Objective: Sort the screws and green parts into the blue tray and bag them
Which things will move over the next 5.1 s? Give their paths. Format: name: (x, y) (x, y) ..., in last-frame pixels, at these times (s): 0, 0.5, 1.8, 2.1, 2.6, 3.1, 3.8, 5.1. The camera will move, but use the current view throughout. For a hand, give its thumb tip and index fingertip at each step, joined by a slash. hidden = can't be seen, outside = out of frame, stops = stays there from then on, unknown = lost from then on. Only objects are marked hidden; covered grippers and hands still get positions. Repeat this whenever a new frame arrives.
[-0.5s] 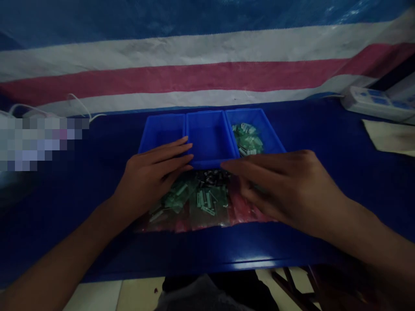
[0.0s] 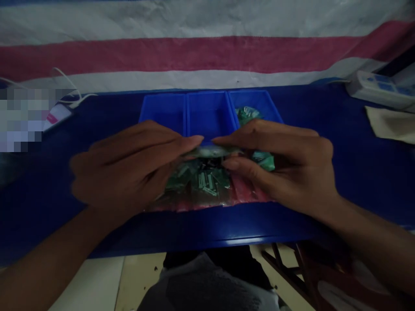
small green bag of parts: (209, 153) (218, 153) (246, 118) (247, 121) (252, 113) (252, 113) (252, 113) hidden
small green bag of parts: (210, 184) (210, 184) (210, 184) (210, 184) (210, 184) (220, 155) (214, 145) (247, 112)
left hand: (185, 154)/(196, 142) (203, 150)/(212, 143) (188, 144)/(198, 148) (189, 142)/(201, 149) (183, 129)/(193, 133) (191, 147)/(216, 139) (199, 145)/(195, 121) (180, 135)/(202, 127)
right hand: (219, 166)/(215, 153) (226, 151)/(232, 137) (242, 119)/(234, 117) (244, 118)/(234, 118) (214, 190)/(206, 166) (236, 145)/(232, 141) (237, 147)/(226, 121) (270, 97)/(249, 100)

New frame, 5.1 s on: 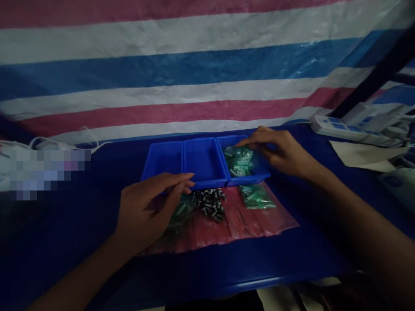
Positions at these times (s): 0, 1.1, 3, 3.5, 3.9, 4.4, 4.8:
small green bag of parts: (182, 213) (182, 213) (207, 192) (207, 204) (207, 202) (235, 159) (235, 159)

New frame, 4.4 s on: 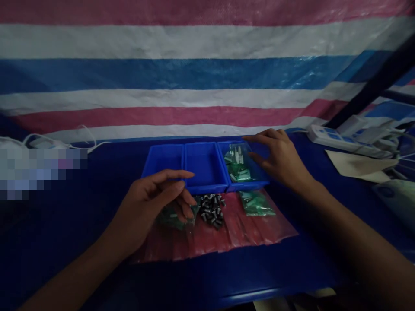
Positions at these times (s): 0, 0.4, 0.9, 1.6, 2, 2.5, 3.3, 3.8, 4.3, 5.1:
small green bag of parts: (176, 217) (176, 217) (176, 217) (181, 221) (219, 204) (206, 191) (200, 188) (234, 161) (239, 167) (240, 169)
left hand: (195, 180)/(194, 178) (191, 180)/(192, 180) (182, 172)/(185, 173) (188, 188)/(202, 183) (193, 194)/(210, 175) (192, 187)/(194, 180) (191, 191)/(192, 194) (190, 184)/(196, 200) (195, 193)/(196, 213) (191, 191)/(194, 203)
right hand: (247, 150)/(240, 141) (233, 170)/(232, 167) (230, 176)/(228, 167) (199, 222)/(188, 222) (220, 184)/(217, 177) (217, 200)/(212, 177) (217, 213)/(215, 189) (246, 159)/(240, 142) (235, 166)/(235, 163) (273, 207)/(252, 208)

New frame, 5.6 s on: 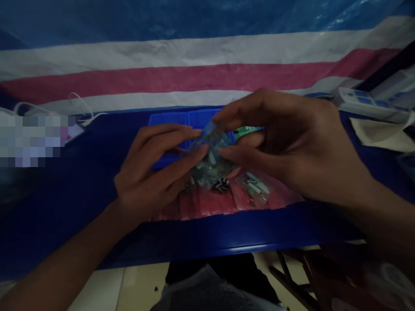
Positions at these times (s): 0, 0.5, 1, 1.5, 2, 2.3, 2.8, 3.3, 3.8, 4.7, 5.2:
bright green bag of parts: (211, 155) (220, 143) (206, 154) (247, 132) stops
clear bag of parts: (257, 187) (257, 187) (257, 187) (257, 187) (257, 187) (251, 179) (252, 169) hidden hidden hidden hidden
right hand: (220, 154)/(215, 124) (231, 146)/(243, 140) (223, 156)/(212, 154) (245, 115)/(242, 109) (236, 147)/(237, 143) (249, 183)/(251, 186) (253, 150)/(246, 148) (201, 247)/(196, 245) (231, 187)/(215, 197) (241, 167)/(229, 170) (227, 188)/(217, 186)

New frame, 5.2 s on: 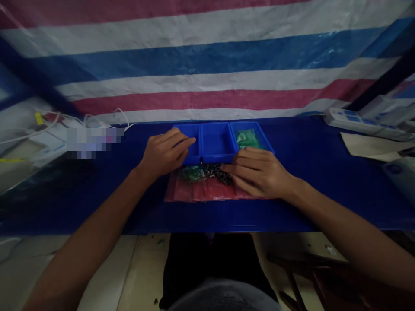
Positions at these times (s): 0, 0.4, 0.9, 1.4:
right hand: (230, 173)/(223, 173) (231, 172)/(224, 172) (228, 176)/(227, 182) (233, 168)/(224, 166)

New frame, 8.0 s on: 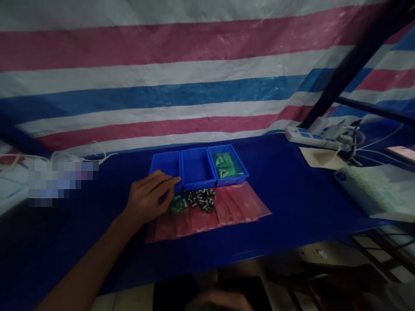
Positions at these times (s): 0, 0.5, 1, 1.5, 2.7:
clear bag of parts: hidden (199, 183) (195, 188) (211, 154) (225, 165)
left hand: (169, 180)/(181, 180) (183, 185)/(186, 189) (180, 186)/(191, 187) (175, 176)/(179, 169) (181, 188)/(189, 185)

